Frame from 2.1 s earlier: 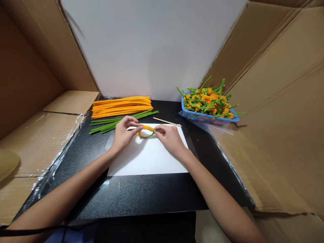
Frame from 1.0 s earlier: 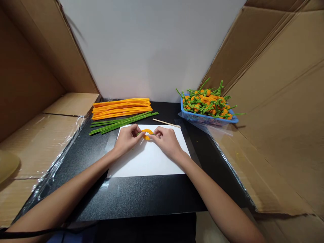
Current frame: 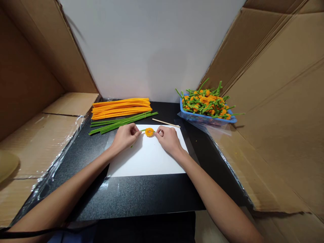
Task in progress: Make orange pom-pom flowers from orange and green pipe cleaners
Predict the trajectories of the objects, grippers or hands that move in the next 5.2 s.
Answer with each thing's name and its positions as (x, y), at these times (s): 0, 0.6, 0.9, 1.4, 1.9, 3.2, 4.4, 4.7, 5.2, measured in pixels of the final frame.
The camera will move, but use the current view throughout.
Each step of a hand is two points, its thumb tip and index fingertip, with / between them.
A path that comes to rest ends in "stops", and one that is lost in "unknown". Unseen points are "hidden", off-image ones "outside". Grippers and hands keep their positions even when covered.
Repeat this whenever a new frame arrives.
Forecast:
left hand: (141, 132)/(138, 135) (146, 134)/(140, 139) (141, 134)/(133, 137) (143, 133)/(140, 136) (150, 135)/(148, 137) (145, 131)/(144, 135) (144, 130)/(142, 135) (145, 132)/(146, 135) (145, 133)/(146, 134)
right hand: (156, 133)/(157, 136) (153, 135)/(151, 138) (157, 134)/(157, 138) (161, 132)/(159, 135) (153, 135)/(150, 138) (157, 129)/(155, 133) (150, 133)/(148, 136) (150, 134)/(149, 138) (148, 134)/(146, 118)

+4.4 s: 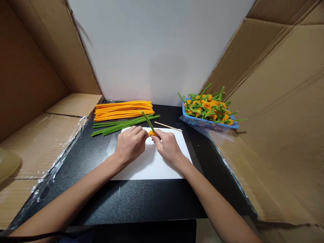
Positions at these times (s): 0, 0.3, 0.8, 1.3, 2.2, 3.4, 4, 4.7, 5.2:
left hand: (147, 133)/(145, 138) (148, 136)/(149, 138) (147, 136)/(149, 137) (148, 136)/(147, 137) (147, 137)/(146, 142) (150, 137)/(155, 126) (146, 135)/(148, 137) (150, 138)/(150, 139) (147, 137)/(150, 138)
right hand: (153, 136)/(151, 139) (153, 137)/(151, 141) (151, 137)/(149, 122) (151, 138)/(146, 130) (154, 142)/(148, 143) (156, 143)/(151, 137) (151, 135)/(147, 134) (153, 134)/(152, 135) (152, 133)/(152, 134)

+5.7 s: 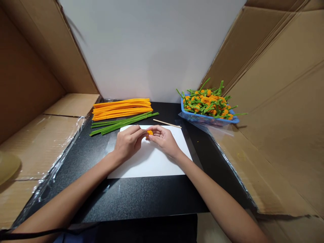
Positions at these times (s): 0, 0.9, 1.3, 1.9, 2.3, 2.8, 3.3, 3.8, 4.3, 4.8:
orange pipe-cleaner flower with green stem: (149, 134) (152, 136) (149, 137) (150, 138) (152, 135) (155, 130) (155, 131) (148, 132) (151, 134) (149, 135)
left hand: (145, 133)/(146, 135) (146, 136)/(145, 136) (145, 136)/(142, 138) (146, 136)/(142, 140) (141, 134)/(143, 136) (144, 137)/(143, 144) (140, 124)/(142, 118) (153, 135)/(151, 130) (153, 135)/(150, 135) (154, 139)/(149, 133)
right hand: (147, 136)/(147, 131) (150, 136)/(147, 135) (150, 138)/(148, 137) (151, 136)/(149, 139) (153, 134)/(152, 135) (158, 130)/(153, 132) (155, 130)/(154, 131) (154, 131)/(150, 130) (152, 130)/(154, 128) (154, 132)/(147, 128)

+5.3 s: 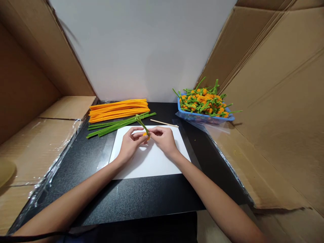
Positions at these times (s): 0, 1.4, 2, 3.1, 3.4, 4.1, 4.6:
left hand: (149, 136)/(144, 130) (148, 136)/(143, 136) (149, 135)/(146, 136) (148, 137)/(147, 134) (147, 136)/(147, 133) (150, 137)/(147, 137) (150, 137)/(144, 134)
right hand: (148, 132)/(146, 131) (149, 133)/(147, 135) (150, 134)/(146, 138) (151, 134)/(153, 140) (150, 133)/(150, 136) (150, 132)/(150, 135) (146, 135)/(146, 134)

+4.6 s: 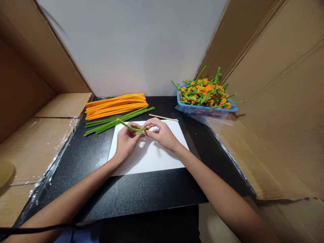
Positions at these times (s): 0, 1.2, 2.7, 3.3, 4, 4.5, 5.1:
left hand: (148, 132)/(142, 130) (143, 138)/(147, 138) (143, 133)/(141, 133) (141, 130)/(142, 131) (142, 129)/(142, 132) (140, 131)/(139, 135) (139, 126)/(138, 126)

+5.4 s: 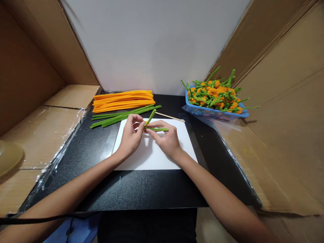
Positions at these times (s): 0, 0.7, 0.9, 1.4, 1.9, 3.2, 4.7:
orange pipe-cleaner flower with green stem: (146, 126) (147, 129) (147, 129) (149, 123) (153, 129) stops
left hand: (147, 122)/(142, 121) (149, 123)/(148, 123) (149, 123)/(147, 123) (151, 125)/(151, 119) (157, 134)/(157, 127) (149, 126)/(148, 124) (151, 128)/(149, 127)
right hand: (148, 130)/(145, 127) (151, 125)/(150, 124) (150, 127)/(149, 125) (156, 120)/(156, 120) (156, 121)/(159, 115) (149, 128)/(146, 121) (151, 125)/(151, 127)

